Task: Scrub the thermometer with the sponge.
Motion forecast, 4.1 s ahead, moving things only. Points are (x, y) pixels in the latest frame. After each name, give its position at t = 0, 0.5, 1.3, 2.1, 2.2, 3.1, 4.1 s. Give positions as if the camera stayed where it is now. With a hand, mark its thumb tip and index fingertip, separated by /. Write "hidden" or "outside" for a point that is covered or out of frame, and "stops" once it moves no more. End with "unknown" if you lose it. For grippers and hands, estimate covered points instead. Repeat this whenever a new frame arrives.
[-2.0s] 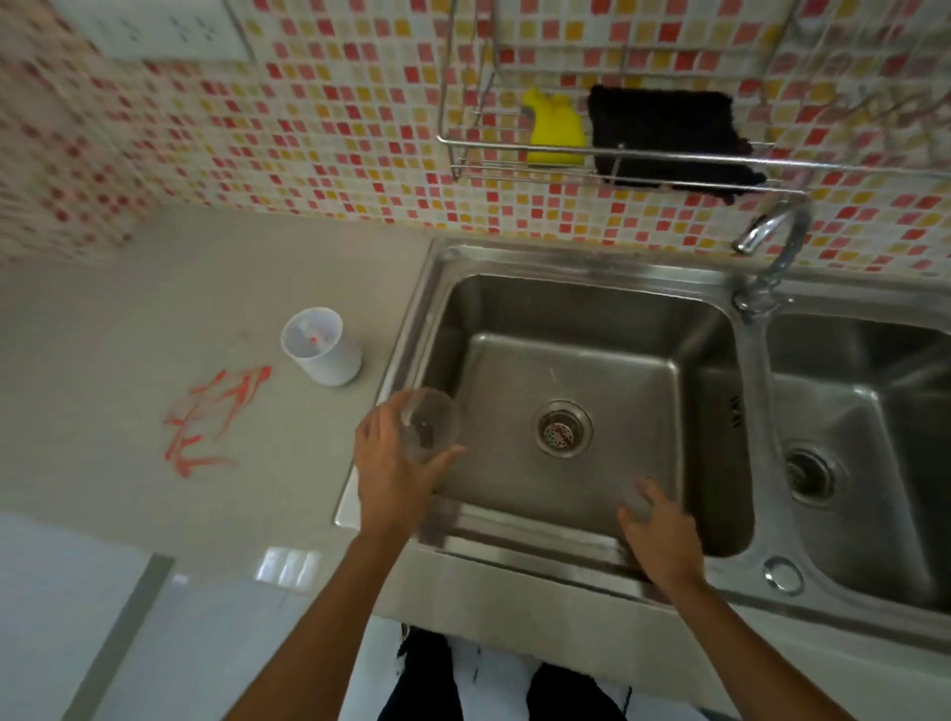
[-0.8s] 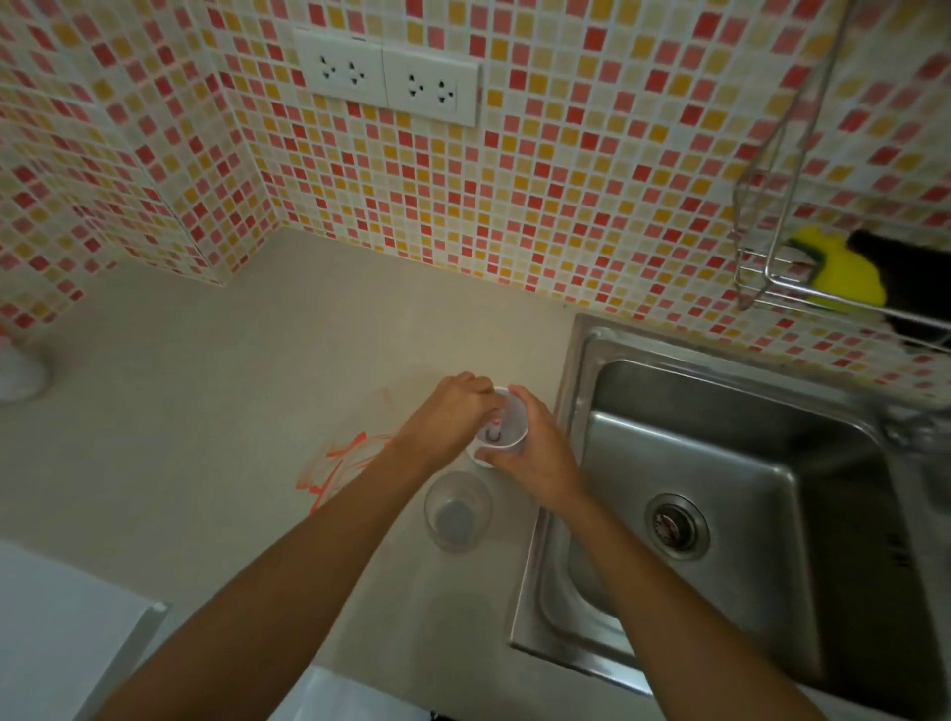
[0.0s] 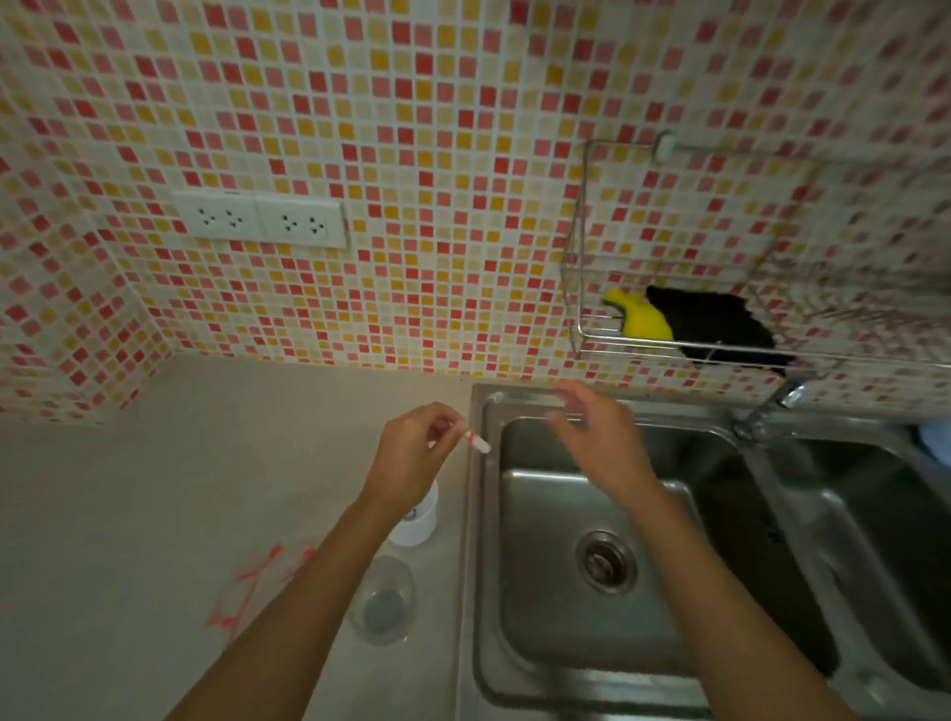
white thermometer stick: (474, 440) (616, 424) (681, 421) (683, 424) (680, 424) (657, 421) hidden
yellow and green sponge: (639, 315) (624, 312) (698, 405) (695, 416) (675, 420) (676, 420) (660, 412)
left hand: (462, 426)/(462, 423) (582, 425)/(590, 425) (658, 433)/(656, 421) (666, 429)/(661, 420) (666, 428)/(666, 422) (637, 425)/(649, 426) (656, 422)/(661, 417)
right hand: (548, 415)/(553, 380) (617, 311)/(632, 305) (710, 422)/(703, 389) (688, 430)/(682, 407) (685, 433)/(680, 417) (672, 437)/(669, 412) (658, 435)/(657, 402)

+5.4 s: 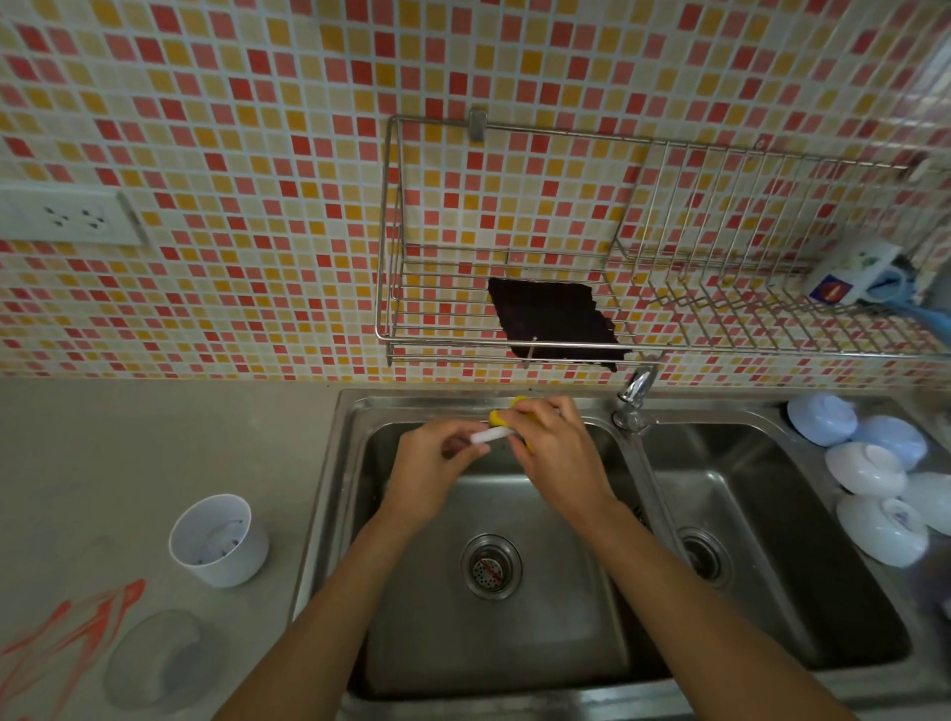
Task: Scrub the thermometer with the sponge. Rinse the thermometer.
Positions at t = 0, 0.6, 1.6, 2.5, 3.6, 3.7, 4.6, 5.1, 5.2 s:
white thermometer stick: (489, 434) (490, 418) (522, 458) (593, 468) (626, 434) (626, 431) (560, 446) (544, 470) (545, 470)
yellow and green sponge: (508, 416) (522, 409) (549, 456) (627, 450) (680, 455) (683, 467) (616, 467) (615, 458) (615, 453)
left hand: (486, 449)/(488, 424) (478, 412)/(484, 414) (513, 453)/(516, 456) (570, 462)/(585, 486) (625, 425)/(624, 419) (618, 420)/(617, 411) (556, 439)/(557, 432) (539, 458)/(538, 450) (539, 458)/(537, 451)
right hand: (512, 441)/(503, 414) (515, 439)/(513, 394) (538, 471)/(533, 431) (613, 474)/(610, 441) (671, 463)/(671, 437) (674, 466)/(668, 447) (588, 464)/(584, 441) (592, 445)/(581, 466) (603, 438)/(592, 462)

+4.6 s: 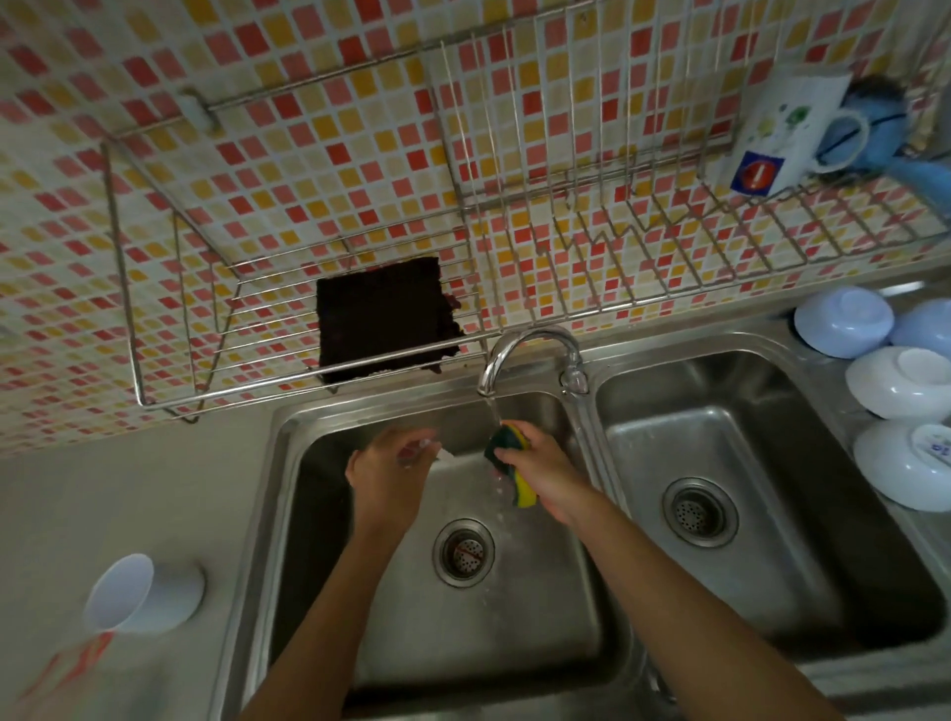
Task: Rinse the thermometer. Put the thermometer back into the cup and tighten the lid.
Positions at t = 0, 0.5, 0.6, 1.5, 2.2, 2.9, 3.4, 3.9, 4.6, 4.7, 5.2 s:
clear plastic cup: (89, 714) (89, 714) (89, 714) (89, 714) (89, 714) (89, 714) (89, 714) (89, 714) (89, 714) (89, 714) (103, 682)
white cup-shaped lid: (144, 595) (144, 595) (144, 595) (144, 595) (144, 595) (144, 595) (144, 595) (148, 581) (141, 594) (157, 603) (133, 641)
white thermometer stick: (438, 452) (432, 478) (432, 478) (445, 540) (329, 518) (183, 513) (98, 572) (104, 590) (111, 595) (115, 581) (75, 665)
yellow and green sponge: (511, 462) (513, 450) (516, 442) (536, 490) (322, 425) (249, 339) (263, 338) stops
left hand: (433, 444)/(434, 436) (423, 466)/(423, 457) (423, 467)/(423, 458) (442, 534)/(441, 531) (316, 521)/(319, 505) (172, 512)/(173, 502) (67, 563)/(87, 564) (83, 591)/(91, 587) (59, 615)/(77, 571) (25, 689)/(33, 613) outside/(101, 652)
right hand: (495, 456)/(494, 428) (501, 432)/(496, 456) (514, 421)/(514, 447) (531, 495)/(527, 501) (333, 415)/(325, 416) (263, 310)/(277, 334) (157, 547)/(168, 499) (92, 649)/(135, 558) (96, 649)/(137, 564) (111, 642)/(145, 566) (96, 678)/(122, 609)

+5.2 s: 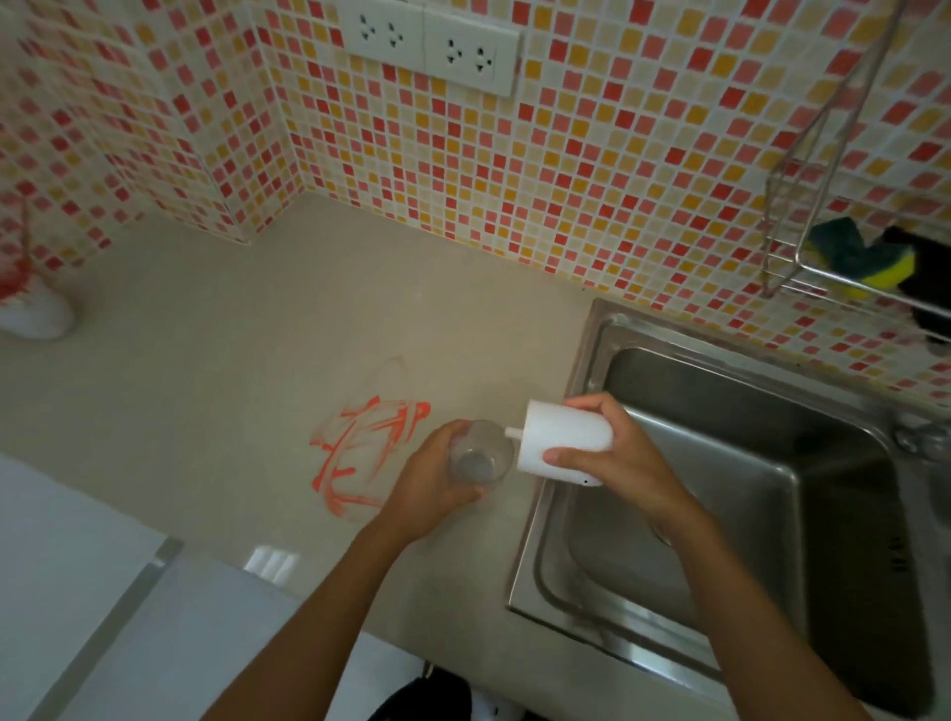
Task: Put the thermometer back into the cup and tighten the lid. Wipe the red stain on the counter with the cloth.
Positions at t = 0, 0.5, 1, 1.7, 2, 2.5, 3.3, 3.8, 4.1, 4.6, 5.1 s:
white cup-shaped lid: (565, 443) (488, 433) (487, 442) (502, 456) (502, 456) (502, 456) (502, 456) (492, 450) (495, 434) (258, 313) (224, 301)
black cloth: (924, 279) (924, 279) (924, 279) (924, 279) (924, 279) (944, 293) outside (574, 479) (538, 509) (363, 466) (376, 437)
left hand: (489, 495)/(468, 426) (508, 489)/(452, 396) (500, 478)/(486, 428) (451, 477)/(436, 407) (576, 372)/(541, 306) outside/(924, 212) (864, 353)/(859, 259) (523, 496)/(476, 418) (516, 471)/(488, 406) (302, 348)/(243, 292) (267, 328)/(209, 284)
right hand: (546, 457)/(566, 410) (473, 444)/(476, 379) (449, 464)/(478, 395) (506, 425)/(545, 366) (742, 392)/(778, 344) (948, 264)/outside outside (599, 501)/(597, 482) (519, 496)/(528, 464) (293, 469)/(301, 434) (319, 426)/(313, 393)

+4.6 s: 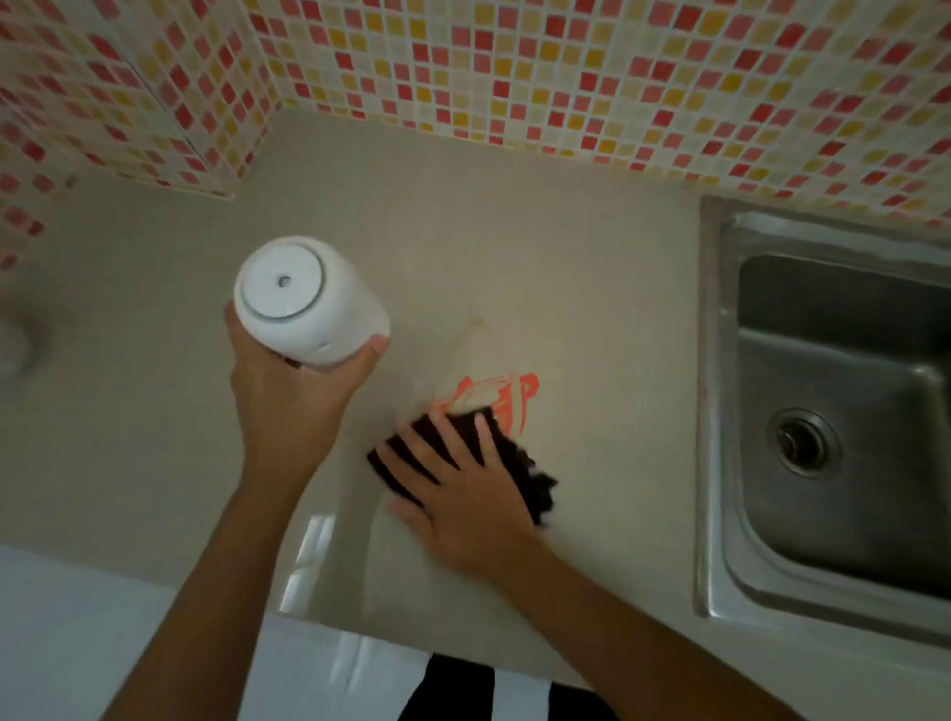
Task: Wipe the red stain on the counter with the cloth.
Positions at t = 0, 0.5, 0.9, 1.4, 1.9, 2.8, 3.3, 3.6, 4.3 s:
white cup-shaped lid: (309, 302) (247, 290) (231, 267) (290, 207) (301, 195) (251, 202) (378, 196) (380, 177) (324, 145)
black cloth: (464, 464) (472, 428) (448, 511) (446, 453) (564, 445) (461, 268) (662, 299) (539, 560) (446, 482)
left hand: (382, 341)/(272, 271) (320, 320)/(213, 266) (303, 300)/(204, 247) (353, 243)/(261, 190) (361, 235)/(274, 173) (315, 241)/(223, 182) (430, 235)/(354, 179) (432, 215)/(355, 163) (383, 191)/(302, 129)
right hand: (394, 497)/(387, 446) (407, 432)/(387, 389) (381, 558)/(345, 507) (388, 480)/(358, 446) (501, 416)/(491, 369) (404, 252)/(398, 220) (618, 278)/(618, 244) (482, 574)/(457, 523) (394, 519)/(364, 480)

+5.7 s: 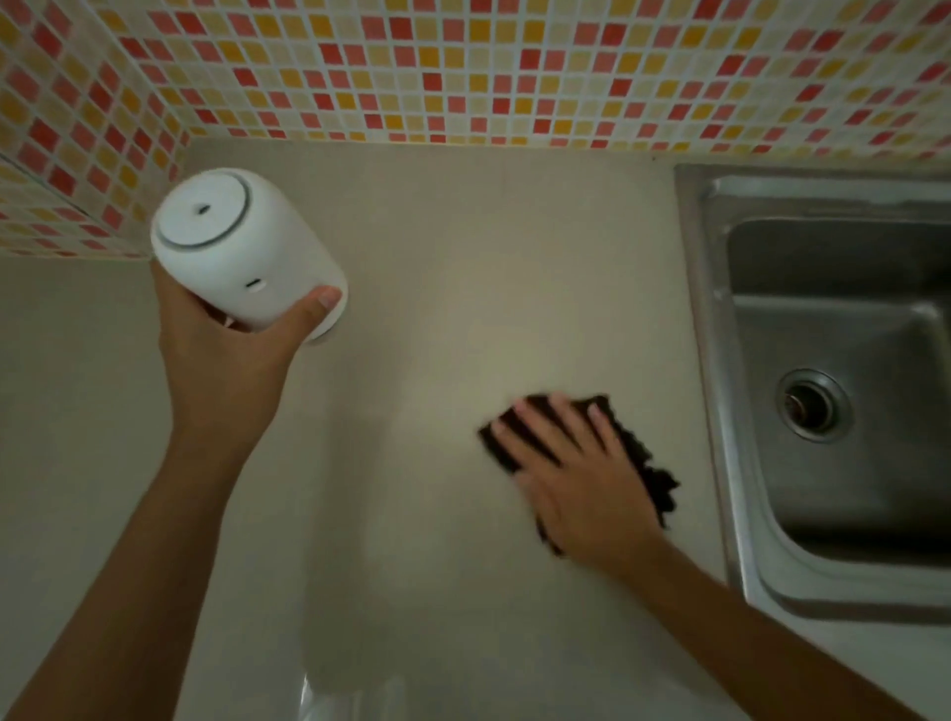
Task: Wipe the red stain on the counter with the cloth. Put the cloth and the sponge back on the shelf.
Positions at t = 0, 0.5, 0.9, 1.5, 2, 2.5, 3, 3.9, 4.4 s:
white cup-shaped lid: (247, 250) (340, 232) (345, 257) (445, 321) (497, 345) (495, 354) stops
black cloth: (580, 464) (519, 544) (507, 400) (607, 470) (707, 389) (751, 431) outside outside outside
left hand: (326, 288)/(215, 222) (413, 270)/(307, 203) (413, 293)/(306, 221) (504, 359)/(408, 289) (548, 390)/(463, 311) (618, 487)/(599, 436) outside outside outside
right hand: (522, 469)/(499, 420) (471, 585)/(435, 533) (455, 399)/(453, 347) (548, 476)/(537, 422) (700, 372)/(700, 338) (782, 369)/(778, 354) outside outside outside

